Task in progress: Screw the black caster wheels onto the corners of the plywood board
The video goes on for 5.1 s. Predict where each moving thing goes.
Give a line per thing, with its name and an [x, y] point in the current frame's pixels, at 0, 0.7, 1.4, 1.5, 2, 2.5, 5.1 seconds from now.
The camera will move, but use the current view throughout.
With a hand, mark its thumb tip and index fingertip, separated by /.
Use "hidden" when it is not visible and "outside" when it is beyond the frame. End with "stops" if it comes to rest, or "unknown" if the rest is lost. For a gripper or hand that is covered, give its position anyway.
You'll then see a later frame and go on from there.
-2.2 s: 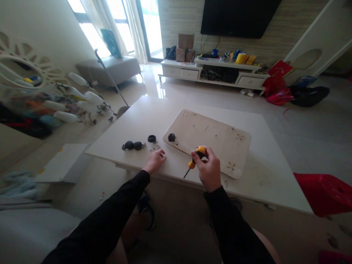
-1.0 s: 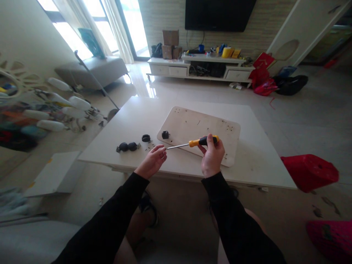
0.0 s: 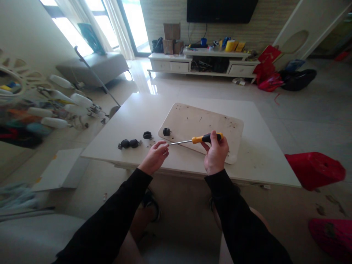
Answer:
yellow and black screwdriver: [197, 139] [200, 140] [212, 136] [220, 137] [231, 139] [230, 140] [220, 140]
black caster wheel: [135, 143] [134, 142] [134, 141] [144, 147] [158, 153] [172, 155] hidden
small metal screw: [168, 144] [171, 142] [182, 137] [188, 136] [199, 137] [197, 138] [186, 130]
left hand: [168, 145]/[164, 143] [139, 144]/[135, 139] [137, 142]/[135, 139] [138, 141]/[139, 137] [158, 157]/[153, 149] [173, 160]/[175, 151] unknown
right hand: [214, 129]/[214, 136] [217, 130]/[217, 139] [232, 127]/[230, 136] [240, 128]/[238, 137] [255, 131]/[251, 139] [251, 131]/[249, 140] [243, 137]/[234, 139]

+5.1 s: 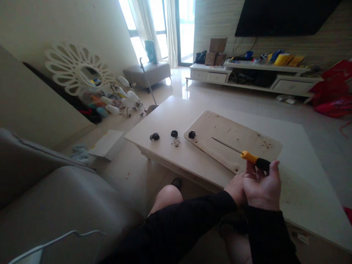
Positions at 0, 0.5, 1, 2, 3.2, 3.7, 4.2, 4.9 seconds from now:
yellow and black screwdriver: [247, 156] [246, 156] [257, 159] [303, 180] [310, 184] [304, 181] [300, 180] [292, 173]
black caster wheel: hidden hidden hidden [239, 165] [249, 169] stops
small metal screw: [212, 137] [209, 139] [221, 137] [263, 168] [282, 178] [280, 177] [279, 177] hidden
right hand: [279, 160]/[266, 160] [275, 156]/[264, 162] [291, 163]/[278, 167] [337, 182]/[350, 191] [321, 180]/[333, 184] [314, 179]/[327, 182] [302, 178]/[318, 179] [286, 170]/[296, 161]

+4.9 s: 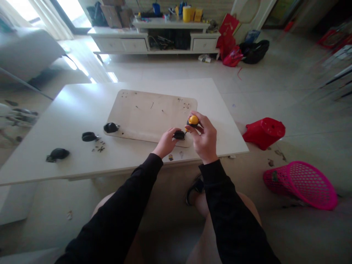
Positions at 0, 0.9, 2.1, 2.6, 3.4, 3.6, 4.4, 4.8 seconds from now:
yellow and black screwdriver: [190, 125] [186, 126] [188, 128] [187, 128] [189, 128] [189, 128] [190, 128] [198, 126]
right hand: [186, 125]/[189, 113] [190, 125]/[188, 113] [192, 125]/[192, 127] [191, 126]/[193, 128] [191, 126]/[192, 124] [193, 126]/[193, 123] [189, 126]/[195, 126] [195, 124]/[203, 116]

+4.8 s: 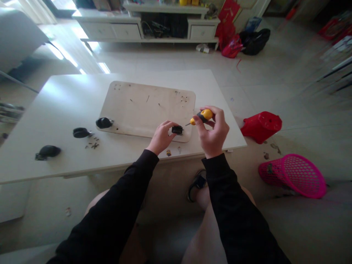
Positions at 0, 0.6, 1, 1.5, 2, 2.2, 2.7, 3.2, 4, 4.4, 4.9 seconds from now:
yellow and black screwdriver: [196, 120] [203, 115] [182, 108] [159, 101] [158, 103] [158, 103] [156, 104] [155, 105] [154, 101] [158, 105] [158, 106]
small metal screw: [159, 105] [159, 105] [159, 105] [159, 105] [159, 105] [159, 105] [159, 104] [159, 104] [160, 97] [160, 104] [160, 104]
left hand: [175, 133]/[179, 127] [172, 138]/[178, 124] [170, 147]/[174, 142] [156, 150]/[161, 145] [154, 152]/[158, 147] [151, 154]/[156, 149] [151, 153]/[156, 148] [151, 153]/[155, 149] [151, 153]/[155, 149] [150, 153]/[155, 149] [150, 151]/[151, 143]
right hand: [193, 118]/[202, 109] [205, 110]/[221, 104] [187, 104]/[199, 99] [162, 106]/[171, 99] [159, 108]/[168, 101] [160, 109]/[169, 102] [158, 109]/[167, 102] [157, 110]/[164, 103] [157, 110]/[163, 104] [160, 110]/[166, 104] [159, 110]/[168, 105]

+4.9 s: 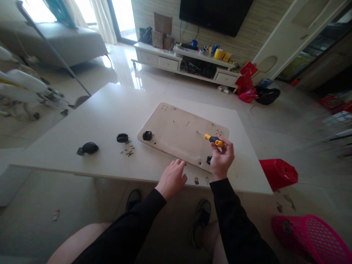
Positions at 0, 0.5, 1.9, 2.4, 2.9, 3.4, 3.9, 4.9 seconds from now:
yellow and black screwdriver: [210, 138] [209, 138] [209, 139] [209, 139] [209, 139] [209, 139] [210, 139] [206, 148]
small metal screw: [197, 131] [197, 131] [197, 131] [198, 132] [197, 131] [197, 131] [197, 130] [177, 149]
left hand: [185, 175]/[187, 168] [167, 157]/[174, 157] [167, 156]/[176, 158] [167, 156]/[176, 158] [167, 155]/[176, 158] [167, 155]/[176, 157] [167, 156]/[176, 157] [176, 157]/[176, 150]
right hand: [211, 143]/[218, 139] [211, 143]/[217, 140] [211, 144]/[219, 142] [212, 145]/[220, 142] [212, 145]/[221, 142] [212, 145]/[221, 142] [212, 145]/[221, 143] [223, 146]/[227, 147]

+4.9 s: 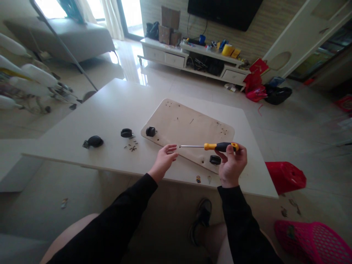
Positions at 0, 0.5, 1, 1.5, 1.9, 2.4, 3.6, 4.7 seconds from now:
yellow and black screwdriver: [210, 147] [211, 147] [211, 147] [210, 147] [209, 148] [212, 147] [252, 168] [241, 167]
small metal screw: [180, 147] [180, 147] [179, 147] [178, 147] [178, 148] [180, 149] [230, 169] [227, 168]
left hand: [179, 154]/[178, 148] [180, 150]/[179, 147] [181, 148]/[175, 147] [180, 147]/[174, 147] [180, 147]/[173, 147] [183, 147]/[175, 147] [212, 166]/[212, 157] [210, 160]/[211, 158]
right hand: [228, 145]/[232, 146] [232, 145]/[233, 147] [231, 145]/[233, 147] [230, 145]/[232, 147] [230, 145]/[233, 147] [232, 144]/[235, 145] [266, 169]/[276, 163] [244, 169]/[262, 162]

